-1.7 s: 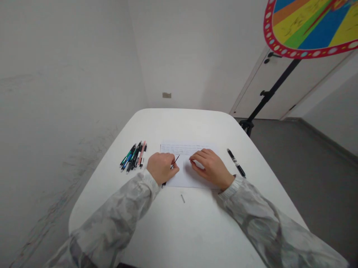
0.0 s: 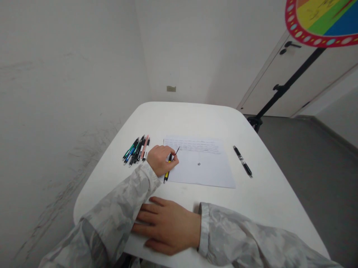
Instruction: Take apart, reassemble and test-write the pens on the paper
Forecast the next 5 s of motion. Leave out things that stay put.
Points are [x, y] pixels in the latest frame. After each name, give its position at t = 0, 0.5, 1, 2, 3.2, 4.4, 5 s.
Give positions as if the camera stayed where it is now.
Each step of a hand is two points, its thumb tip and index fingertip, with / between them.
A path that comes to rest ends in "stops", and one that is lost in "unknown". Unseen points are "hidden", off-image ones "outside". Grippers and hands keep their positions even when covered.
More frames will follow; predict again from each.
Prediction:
thin black pen refill: [176, 153] [176, 154] [176, 153] [190, 164] [193, 165] stops
left hand: [174, 155]/[173, 156] [174, 155]/[174, 156] [174, 155]/[173, 156] [182, 167]/[188, 164] [184, 168]/[191, 165] [184, 169]/[192, 166] [185, 169]/[192, 168]
right hand: [145, 247]/[133, 229] [147, 230]/[147, 227] [155, 217]/[153, 216] [209, 164]/[205, 163] [207, 167]/[203, 167] [204, 169]/[200, 167] [202, 171]/[200, 166]

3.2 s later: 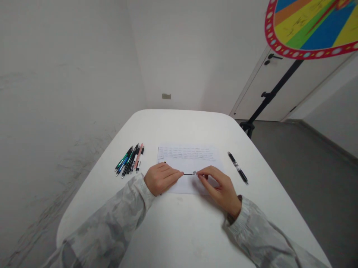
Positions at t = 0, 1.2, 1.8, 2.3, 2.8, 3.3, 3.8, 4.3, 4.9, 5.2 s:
yellow pen with black grip: [164, 163] [164, 163] [164, 163] [163, 171] [162, 178] [168, 167] [169, 169] [168, 168] [168, 167] [172, 169]
thin black pen refill: [187, 174] [188, 176] [188, 176] [190, 174] [194, 166] [200, 165] [201, 164] [199, 165] [199, 166] [197, 169]
left hand: [178, 178]/[186, 174] [179, 179]/[186, 175] [180, 179]/[186, 177] [182, 180]/[182, 173] [165, 171]/[160, 172] [173, 167]/[170, 167] [173, 169]/[171, 168] [172, 168]/[170, 167] [172, 167]/[170, 167] [174, 170]/[173, 168]
right hand: [201, 176]/[198, 176] [199, 178]/[195, 176] [197, 180]/[194, 175] [202, 174]/[199, 175] [209, 168]/[207, 168] [214, 166]/[213, 167] [214, 166]/[213, 168] [213, 167]/[212, 169] [213, 167]/[212, 169] [210, 169]/[209, 172]

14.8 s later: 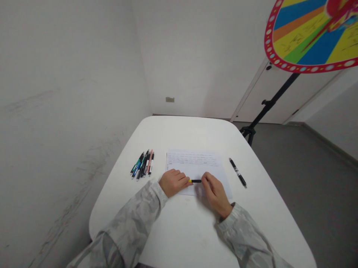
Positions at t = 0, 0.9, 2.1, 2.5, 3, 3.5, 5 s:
yellow pen with black grip: [190, 181] [188, 180] [202, 155] [198, 153] [188, 156] [187, 161] [184, 162]
left hand: [193, 184]/[186, 182] [189, 183]/[185, 180] [206, 228]/[202, 219] [203, 215]/[194, 213] [194, 203]/[188, 201] stops
right hand: [203, 178]/[204, 186] [199, 175]/[202, 186] [207, 147]/[203, 162] [204, 144]/[199, 158] [189, 147]/[185, 156] [177, 161]/[178, 162] [177, 161]/[180, 164]

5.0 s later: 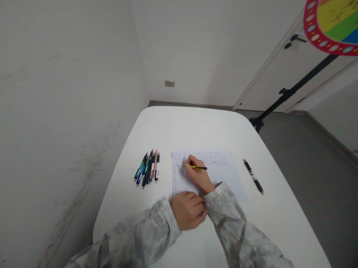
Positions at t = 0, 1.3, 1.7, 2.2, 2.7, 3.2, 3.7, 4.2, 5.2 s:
yellow pen with black grip: [195, 167] [197, 167] [197, 167] [203, 170] [241, 181] [241, 171] [241, 173] [242, 175] [245, 179]
left hand: [207, 212]/[200, 211] [207, 212]/[200, 211] [207, 212]/[200, 211] [206, 210]/[199, 210] [205, 208]/[200, 209] [206, 210]/[200, 210] [204, 210]/[200, 207] [172, 177]/[167, 174] [159, 175]/[155, 175]
right hand: [187, 165]/[190, 168] [189, 164]/[192, 168] [188, 164]/[192, 168] [198, 177]/[198, 163] [240, 192]/[237, 171] [241, 177]/[236, 166] [240, 176]/[236, 167] [220, 175]/[218, 171] [211, 174]/[210, 174]

